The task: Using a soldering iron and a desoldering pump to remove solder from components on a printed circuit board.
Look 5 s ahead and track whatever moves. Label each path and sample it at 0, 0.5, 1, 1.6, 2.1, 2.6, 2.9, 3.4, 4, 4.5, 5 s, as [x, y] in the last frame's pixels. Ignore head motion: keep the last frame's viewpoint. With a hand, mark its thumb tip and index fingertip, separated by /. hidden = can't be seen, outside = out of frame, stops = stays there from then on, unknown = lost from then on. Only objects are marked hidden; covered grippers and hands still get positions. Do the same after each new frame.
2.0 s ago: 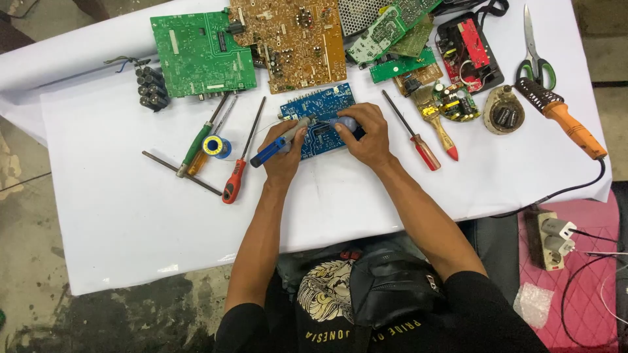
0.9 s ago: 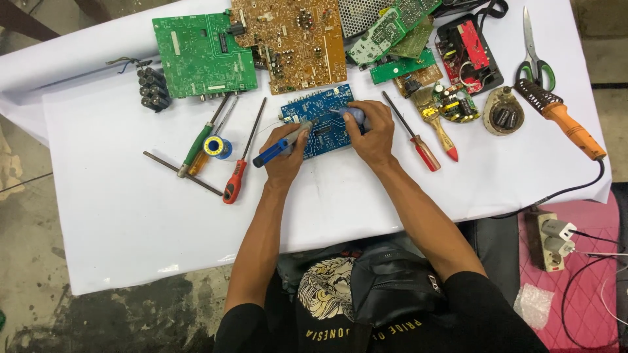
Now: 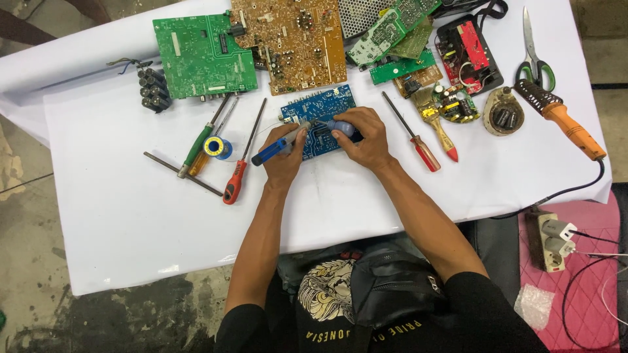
stubby blue screwdriver: [341, 127] [342, 122] [347, 115] [346, 118] [337, 124] [345, 124] [345, 120] [345, 119] stops
right hand: [331, 131]/[335, 118] [333, 126]/[337, 113] [340, 119]/[344, 108] [339, 120]/[343, 110] [330, 129]/[333, 115] [337, 123]/[341, 116] [336, 122]/[342, 113] [337, 120]/[342, 110] [335, 116]/[340, 111] [341, 109]/[344, 103] [338, 113]/[341, 108]

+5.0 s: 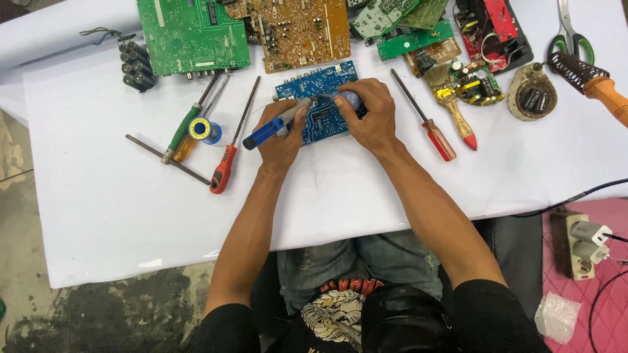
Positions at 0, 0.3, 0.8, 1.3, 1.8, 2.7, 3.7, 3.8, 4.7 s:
stubby blue screwdriver: [346, 99] [350, 97] [354, 91] [352, 98] [353, 91] [347, 94] [364, 82] [366, 80] [356, 85]
right hand: [336, 96]/[340, 91] [340, 92]/[344, 88] [346, 87]/[348, 83] [343, 91]/[345, 92] [348, 86]/[347, 84] [339, 88]/[340, 88] [358, 71]/[358, 76] [364, 69]/[363, 73] [350, 77]/[350, 80]

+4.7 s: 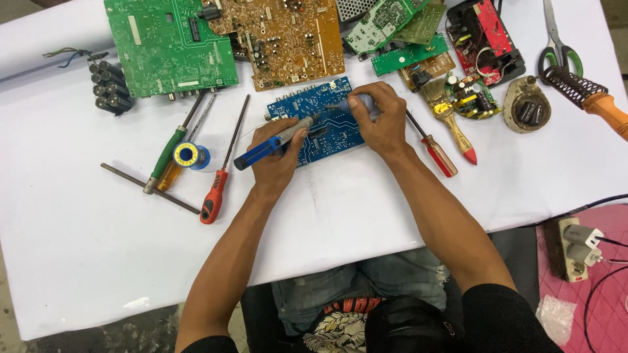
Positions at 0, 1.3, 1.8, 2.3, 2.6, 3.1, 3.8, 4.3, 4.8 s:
stubby blue screwdriver: [357, 103] hidden [352, 107] [354, 104] [356, 109] [354, 107] [351, 105] [349, 109] [338, 112]

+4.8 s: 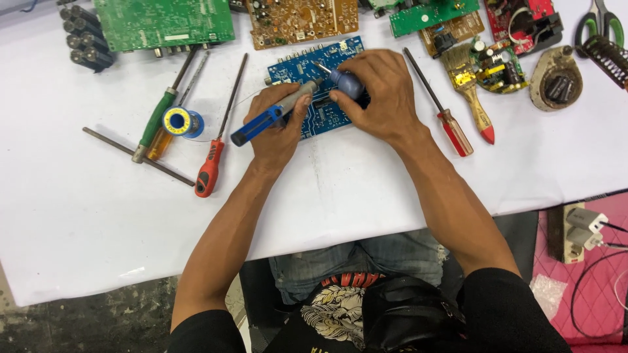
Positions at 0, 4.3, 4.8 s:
blue and grey desoldering pump: [276, 112] [288, 123] [288, 122]
stubby blue screwdriver: [345, 81] [400, 99] [400, 99]
left hand: [308, 97]/[299, 87] [317, 98]/[314, 90] [319, 96]/[316, 89]

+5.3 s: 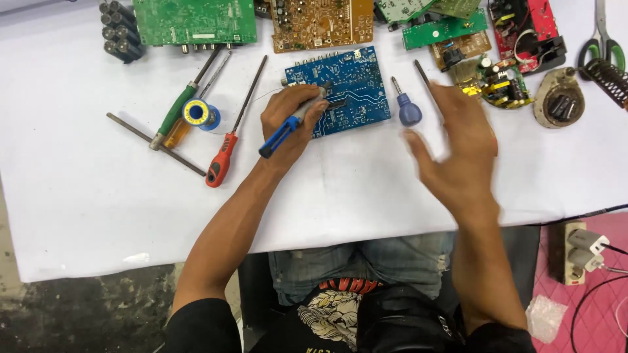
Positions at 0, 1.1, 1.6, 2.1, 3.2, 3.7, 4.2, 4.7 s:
blue and grey desoldering pump: [293, 122] [281, 119] [270, 113] [272, 112] [276, 116] stops
stubby blue screwdriver: [407, 108] [349, 89] [354, 85] [354, 89] [349, 93] [352, 90] [357, 85] [348, 95]
left hand: [326, 101]/[319, 93] [317, 98]/[301, 87] [312, 98]/[297, 87] stops
right hand: [419, 132]/[439, 93] [335, 99]/[348, 78] [344, 93]/[352, 76] [347, 94]/[353, 78] [341, 96]/[348, 77] [342, 96]/[349, 78] [346, 93]/[354, 74] [338, 102]/[344, 82]

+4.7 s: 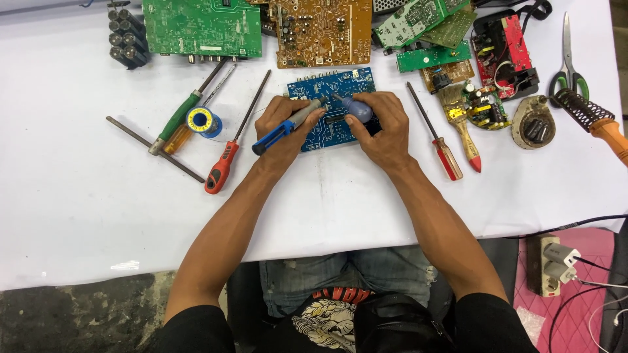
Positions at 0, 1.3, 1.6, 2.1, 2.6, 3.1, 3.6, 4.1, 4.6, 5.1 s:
blue and grey desoldering pump: [289, 126] [284, 108] [287, 112] [290, 114] [290, 115] [290, 116] [288, 118] [289, 116] [283, 114] [280, 111]
stubby blue screwdriver: [357, 109] [349, 111] [350, 111] [355, 108] [363, 109] [381, 101] [382, 101] [357, 108] [348, 113] [347, 118]
left hand: [323, 109]/[309, 102] [313, 104]/[305, 98] [316, 106]/[308, 98] [318, 109]/[310, 99] [319, 109]/[312, 99] [321, 110]/[314, 99] [320, 110]/[314, 99] [318, 108]/[311, 99] [311, 105]/[304, 99] [308, 102]/[300, 104]
right hand: [347, 115]/[354, 97] [339, 120]/[347, 99] [341, 119]/[347, 98] [345, 115]/[352, 96] [353, 110]/[361, 94] [372, 101]/[377, 89] [372, 101]/[378, 90] [347, 116]/[353, 97] [337, 123]/[342, 102] [337, 124]/[342, 106]

